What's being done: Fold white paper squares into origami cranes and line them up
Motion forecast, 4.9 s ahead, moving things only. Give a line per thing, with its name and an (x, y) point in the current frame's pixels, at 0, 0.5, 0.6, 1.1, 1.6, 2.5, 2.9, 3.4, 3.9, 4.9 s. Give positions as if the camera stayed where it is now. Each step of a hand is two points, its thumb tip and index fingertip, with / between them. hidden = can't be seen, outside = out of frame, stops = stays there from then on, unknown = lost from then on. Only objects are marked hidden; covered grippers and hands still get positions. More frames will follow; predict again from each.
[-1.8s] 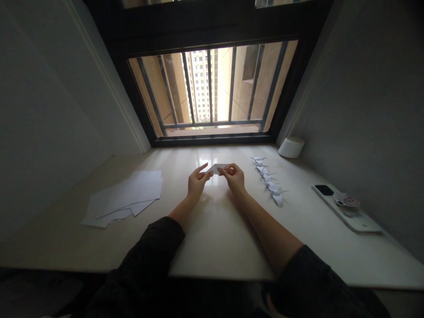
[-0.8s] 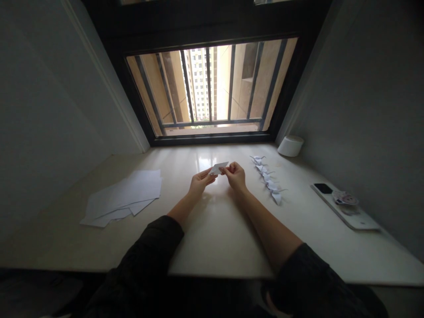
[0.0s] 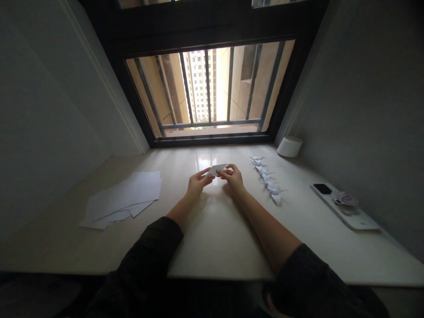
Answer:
partly folded white paper crane: (217, 170) (218, 170) (217, 170) (216, 171) (202, 164) (204, 170) (204, 171) (206, 169) (208, 169) (210, 171)
left hand: (214, 175)/(211, 169) (216, 178)/(215, 173) (215, 176)/(215, 175) (219, 180)/(218, 183) (207, 171)/(206, 174) (206, 170)/(207, 172) (205, 170)/(206, 172) (208, 171)/(209, 173) (213, 175)/(206, 160) (213, 174)/(212, 173)
right hand: (219, 171)/(227, 169) (220, 169)/(226, 168) (221, 169)/(225, 167) (219, 170)/(224, 170) (209, 178)/(214, 173) (212, 176)/(215, 174) (214, 175)/(212, 173) (210, 176)/(210, 174) (215, 173)/(213, 170) (215, 172)/(214, 172)

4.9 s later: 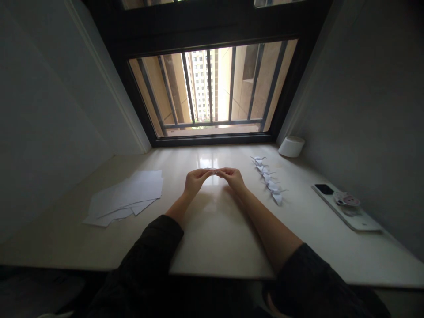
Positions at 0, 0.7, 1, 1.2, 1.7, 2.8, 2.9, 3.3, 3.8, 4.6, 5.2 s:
left hand: (214, 173)/(214, 172) (212, 172)/(211, 169) (211, 172)/(209, 171) (211, 172)/(209, 171) (210, 171)/(208, 170) (208, 169)/(206, 169) (208, 170)/(207, 170) (210, 172)/(209, 170) (212, 173)/(204, 169) (208, 168)/(198, 168) (207, 170)/(196, 170)

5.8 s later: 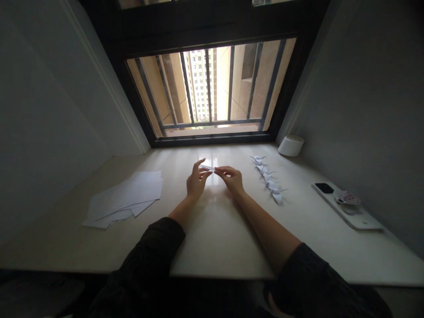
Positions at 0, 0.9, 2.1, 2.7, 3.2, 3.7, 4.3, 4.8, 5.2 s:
left hand: (211, 173)/(204, 162) (212, 176)/(212, 170) (212, 174)/(212, 171) (210, 173)/(210, 170) (210, 172)/(207, 171) (210, 173)/(207, 171) (210, 172)/(208, 171) (211, 172)/(208, 171) (210, 171)/(201, 172)

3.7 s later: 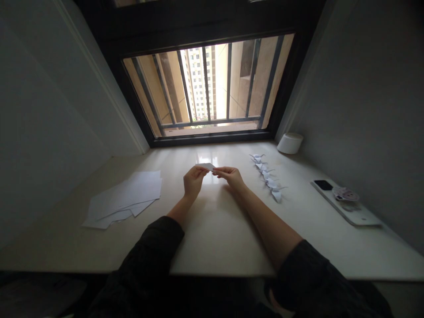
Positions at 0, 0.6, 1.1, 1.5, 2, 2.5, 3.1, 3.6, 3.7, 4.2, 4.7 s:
left hand: (209, 171)/(206, 170) (209, 171)/(207, 170) (210, 171)/(207, 170) (209, 170)/(200, 172) (209, 170)/(200, 173) (205, 167)/(195, 171) (211, 176)/(209, 169) (210, 172)/(208, 167) (210, 171)/(208, 168) stops

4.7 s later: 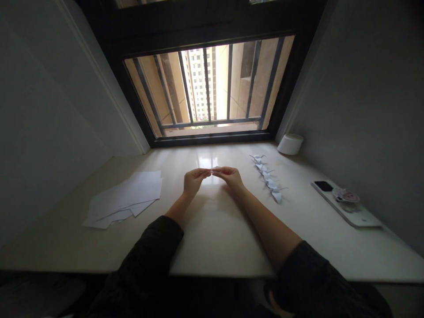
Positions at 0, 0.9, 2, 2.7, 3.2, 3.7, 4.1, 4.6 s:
right hand: (214, 174)/(214, 170) (216, 172)/(216, 170) (216, 171)/(215, 170) (216, 171)/(216, 169) (216, 172)/(216, 169) (218, 170)/(220, 167) (219, 168)/(225, 169) (216, 170)/(221, 167)

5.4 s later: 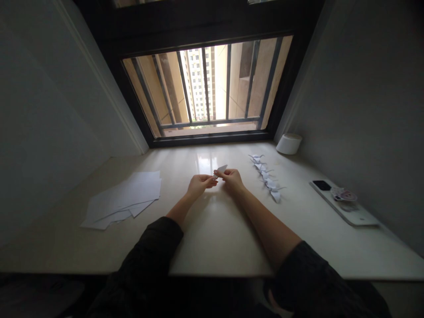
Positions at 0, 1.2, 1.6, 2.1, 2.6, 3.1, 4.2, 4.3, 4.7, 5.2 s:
partly folded white paper crane: (220, 171) (220, 172) (220, 172) (213, 177) (207, 169) stops
left hand: (217, 177)/(217, 179) (218, 178)/(217, 182) (218, 179)/(215, 181) (211, 175)/(212, 177) (206, 170)/(208, 170) (211, 176)/(211, 173) stops
right hand: (216, 171)/(215, 175) (215, 171)/(216, 174) (215, 171)/(215, 172) (210, 180)/(213, 166) (211, 174)/(212, 167) (213, 172)/(211, 170) (212, 173)/(211, 171) (211, 173)/(211, 172) (209, 176)/(209, 173) (213, 172)/(212, 171)

